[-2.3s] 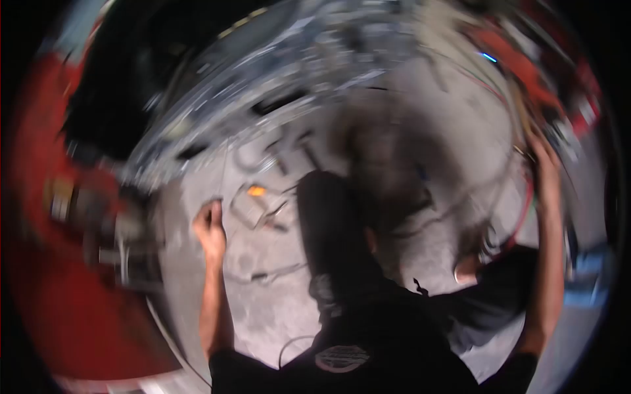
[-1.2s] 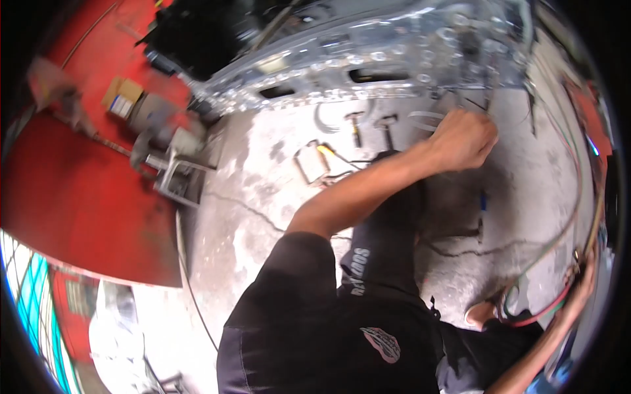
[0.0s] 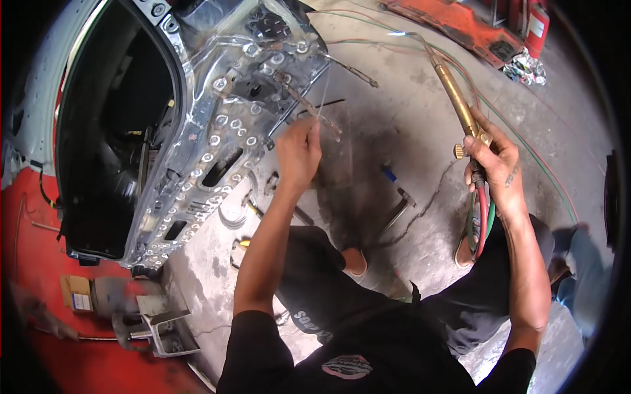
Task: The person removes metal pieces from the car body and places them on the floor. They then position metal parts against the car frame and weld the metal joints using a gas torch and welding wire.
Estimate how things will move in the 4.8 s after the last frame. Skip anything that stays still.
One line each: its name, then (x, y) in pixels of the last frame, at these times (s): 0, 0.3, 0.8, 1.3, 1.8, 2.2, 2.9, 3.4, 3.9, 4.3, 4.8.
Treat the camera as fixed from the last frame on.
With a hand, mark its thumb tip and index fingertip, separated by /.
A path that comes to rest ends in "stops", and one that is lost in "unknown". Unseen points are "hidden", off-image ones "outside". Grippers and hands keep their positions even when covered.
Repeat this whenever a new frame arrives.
brass gas torch with hoses: (456, 100) (447, 105) (465, 104) (465, 97) (478, 87) (496, 88) (499, 87) (495, 85) (496, 98) (484, 95) (479, 87)
thin welding wire: (324, 97) (312, 83) (394, 138) hidden hidden hidden hidden hidden hidden hidden hidden
small metal body hammer: (397, 212) (397, 212) (397, 212) (400, 211) (391, 180) (321, 64) (311, 54) (314, 49) (365, 180) (355, 183) (355, 183)
left hand: (315, 127)/(315, 124) (312, 105)/(310, 100) (379, 159)/(382, 153) (392, 227)/(390, 219) (377, 192)/(374, 188) (305, 85)/(299, 81) (289, 83)/(287, 71) (295, 73)/(292, 65) (362, 191)/(359, 188) (377, 210)/(377, 201) (398, 191)/(399, 190)
right hand: (468, 141)/(470, 116) (458, 143)/(461, 119) (472, 124)/(474, 112) (477, 117)/(484, 109) (495, 119)/(497, 106) (509, 120)/(508, 105) (514, 118)/(511, 104) (511, 117)/(508, 102) (511, 123)/(507, 113) (495, 113)/(498, 107) (490, 114)/(494, 101)

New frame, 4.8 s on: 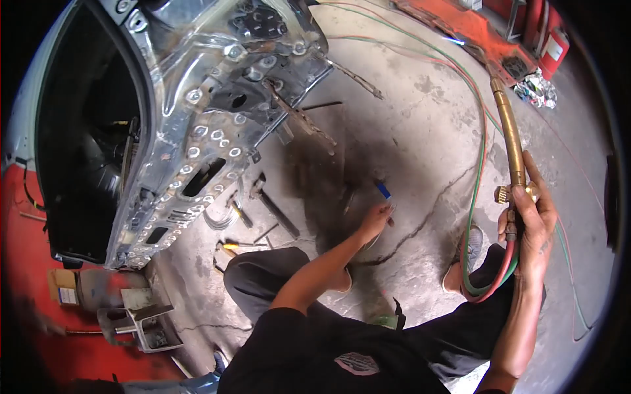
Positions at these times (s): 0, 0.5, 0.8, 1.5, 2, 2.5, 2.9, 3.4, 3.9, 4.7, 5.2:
brass gas torch with hoses: (512, 140) (503, 151) (473, 148) (378, 113) (376, 112) (375, 111) (375, 112) (376, 110) (372, 110) (441, 91) (476, 106)
thin welding wire: hidden hidden (308, 107) (291, 98) (293, 92) (302, 87) (302, 85) (303, 86) (302, 86) (333, 118) (355, 134)
left hand: (392, 214)/(393, 212) (336, 164)/(335, 158) (303, 131)/(301, 134) (287, 125)/(294, 119) (287, 124)/(292, 114) (291, 120)/(295, 113) (291, 120)/(295, 112) (293, 118)/(297, 111) (292, 118)/(297, 112) (326, 135)/(332, 134) (351, 149)/(357, 148)
right hand: (520, 183)/(522, 156) (509, 209)/(512, 169) (476, 211)/(487, 161) (392, 170)/(396, 136) (392, 165)/(395, 133) (392, 162)/(393, 133) (392, 162)/(394, 133) (393, 162)/(395, 133) (391, 161)/(395, 133) (460, 141)/(461, 121) (490, 143)/(488, 124)

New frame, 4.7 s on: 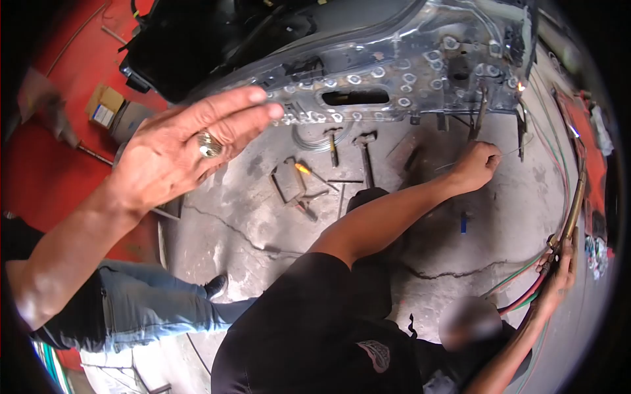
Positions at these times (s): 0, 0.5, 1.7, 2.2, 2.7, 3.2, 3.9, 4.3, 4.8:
brass gas torch with hoses: (577, 202) (583, 227) (584, 232) (585, 232) (585, 231) (584, 229) (585, 229) (585, 226) (585, 231)
thin welding wire: (509, 152) (514, 176) (507, 194) (509, 195) (516, 195) (516, 200) (489, 190) (328, 151) (335, 143)
left hand: (497, 158)/(498, 160) (506, 183)/(507, 185) (492, 206)/(493, 211) (491, 208)/(495, 210) (497, 206)/(501, 204) (497, 211)/(502, 210) (456, 190)/(467, 185) (321, 164)/(324, 161) (321, 148)/(322, 144)
right hand: (569, 239)/(570, 227) (577, 254)/(578, 243) stops

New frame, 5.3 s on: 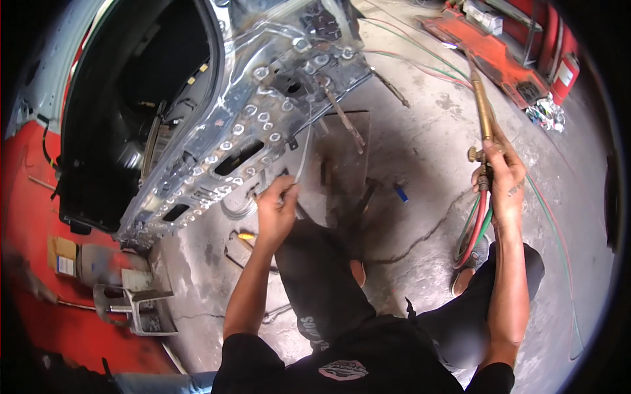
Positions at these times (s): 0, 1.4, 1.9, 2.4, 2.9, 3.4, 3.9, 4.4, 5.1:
brass gas torch with hoses: (484, 113) (412, 106) stops
thin welding wire: (305, 153) (353, 88) (352, 86) stops
left hand: (297, 186)/(296, 180) (345, 112)/(349, 113) stops
right hand: (488, 140)/(489, 126) (423, 145)/(423, 127) stops

